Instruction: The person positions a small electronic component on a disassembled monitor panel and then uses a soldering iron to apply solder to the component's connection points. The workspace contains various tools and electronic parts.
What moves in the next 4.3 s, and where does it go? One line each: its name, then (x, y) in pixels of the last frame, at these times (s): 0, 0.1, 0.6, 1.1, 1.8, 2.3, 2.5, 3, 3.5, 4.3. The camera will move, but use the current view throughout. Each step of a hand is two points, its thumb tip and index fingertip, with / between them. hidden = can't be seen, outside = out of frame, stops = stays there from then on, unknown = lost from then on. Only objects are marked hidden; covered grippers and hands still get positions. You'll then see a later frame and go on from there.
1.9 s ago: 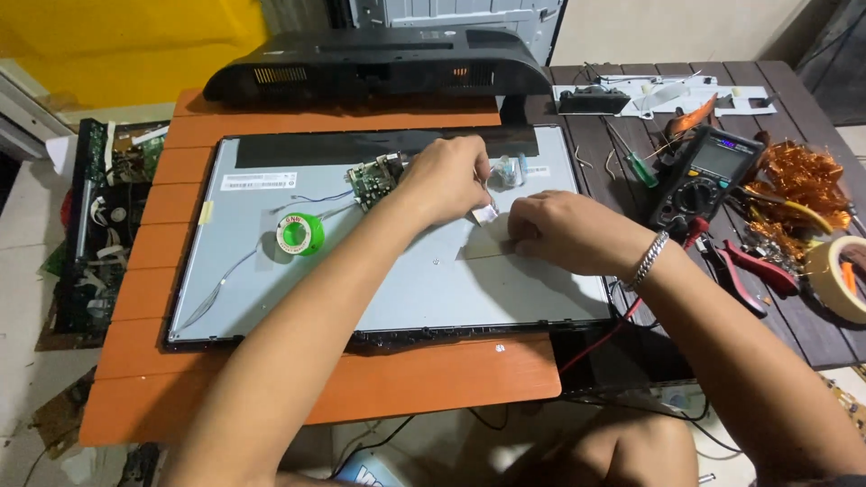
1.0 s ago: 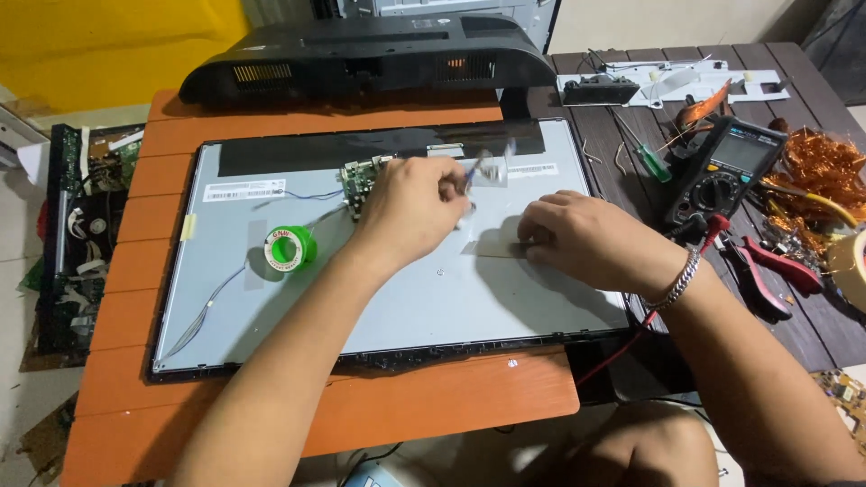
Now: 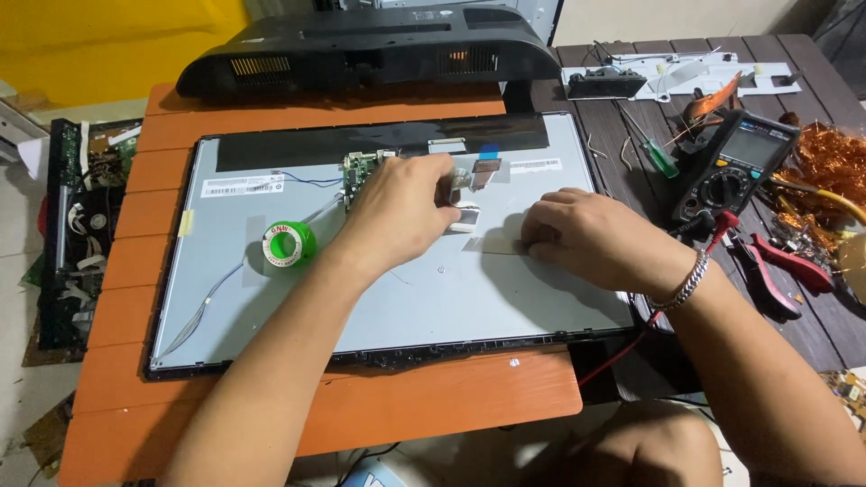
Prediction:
left hand: (445, 208)/(448, 200) (441, 209)/(447, 203) (435, 212)/(445, 212) (434, 213)/(444, 211) (437, 215)/(445, 212) (439, 212)/(445, 210) (441, 213)/(445, 211) (445, 219)/(445, 214) (453, 227)/(442, 224) (447, 227)/(441, 219)
right hand: (531, 252)/(532, 243) (532, 252)/(533, 243) (531, 252)/(533, 242) (532, 251)/(536, 240) (534, 253)/(539, 237) (534, 252)/(543, 242) (537, 252)/(544, 243) (535, 251)/(543, 241) (536, 251)/(542, 241) (540, 234)/(538, 225)

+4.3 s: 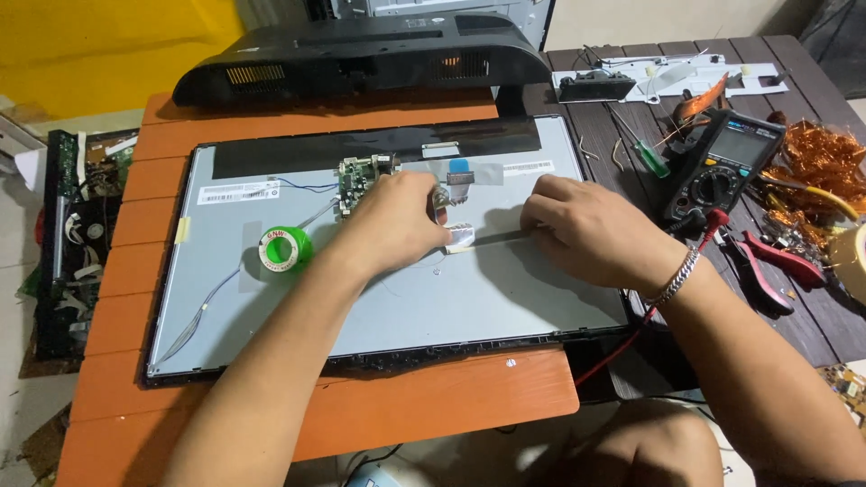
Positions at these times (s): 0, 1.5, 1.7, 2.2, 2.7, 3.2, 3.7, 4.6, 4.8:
flat metal cutter blade: (501, 237) (473, 231) (475, 231) (473, 232) (474, 239) (473, 239) (474, 238) hidden hidden
right hand: (534, 236)/(532, 227) (485, 241)/(485, 243) (484, 244)/(485, 246) stops

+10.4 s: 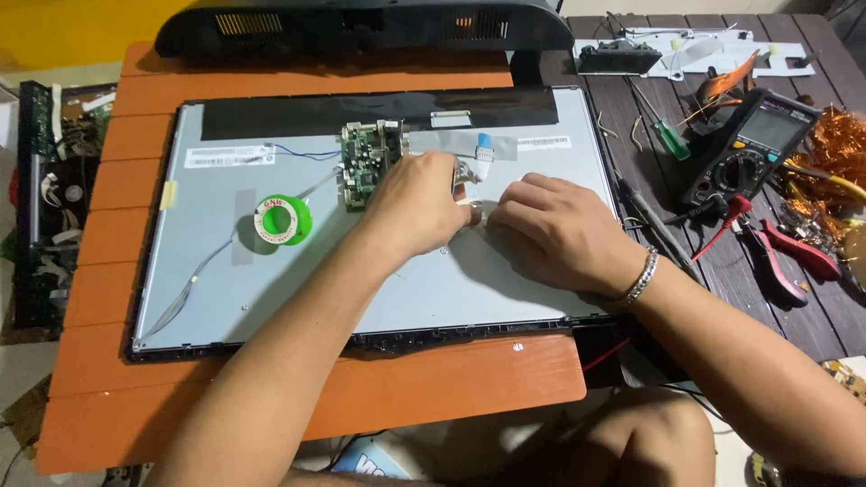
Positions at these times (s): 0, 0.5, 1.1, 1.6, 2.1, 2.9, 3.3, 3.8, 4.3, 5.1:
right hand: (501, 222)/(495, 229) (503, 218)/(495, 227) (499, 223)/(493, 236) (497, 217)/(493, 227) (496, 223)/(493, 233) (496, 220)/(490, 229) (499, 220)/(494, 233) (498, 228)/(491, 239) (501, 217)/(491, 230) (527, 183)/(517, 189)

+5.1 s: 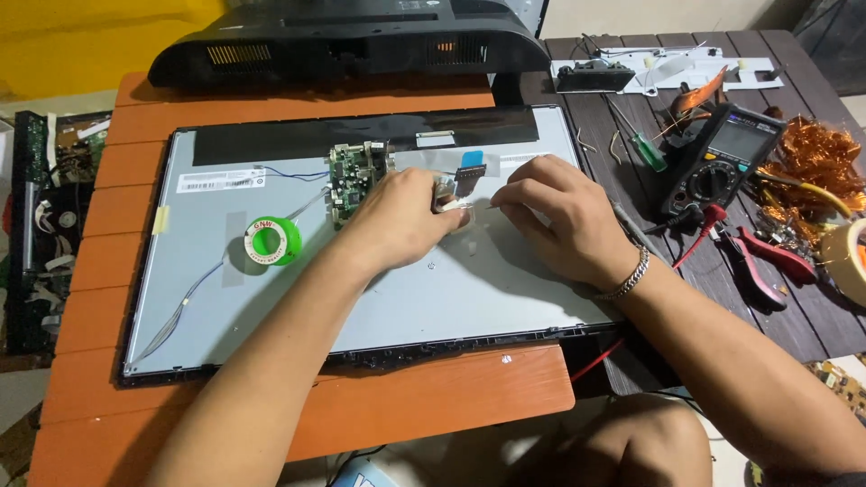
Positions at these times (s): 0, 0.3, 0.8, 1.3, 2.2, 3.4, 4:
white ribbon cable with blue tab: (460, 184) (460, 191) (467, 193) stops
right hand: (508, 199)/(499, 205) (500, 212)/(492, 215) (484, 230)/(479, 232) (483, 240)/(474, 242) (481, 236)/(472, 241) (479, 232)/(469, 234) (486, 240)/(472, 246)

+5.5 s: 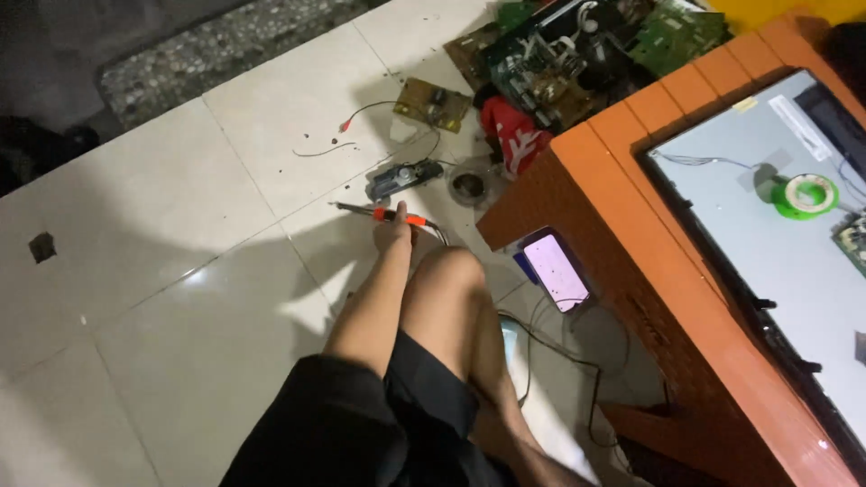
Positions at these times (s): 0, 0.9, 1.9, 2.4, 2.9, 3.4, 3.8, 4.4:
green solder wire spool: (814, 214) (814, 214) (825, 229) outside outside outside outside outside
orange-handled soldering iron: (386, 215) (649, 301) outside outside outside outside outside outside
left hand: (403, 208)/(399, 235) (650, 350)/(652, 333) (837, 260)/outside outside outside outside outside outside
right hand: (823, 445)/(807, 425) outside outside outside outside outside outside outside

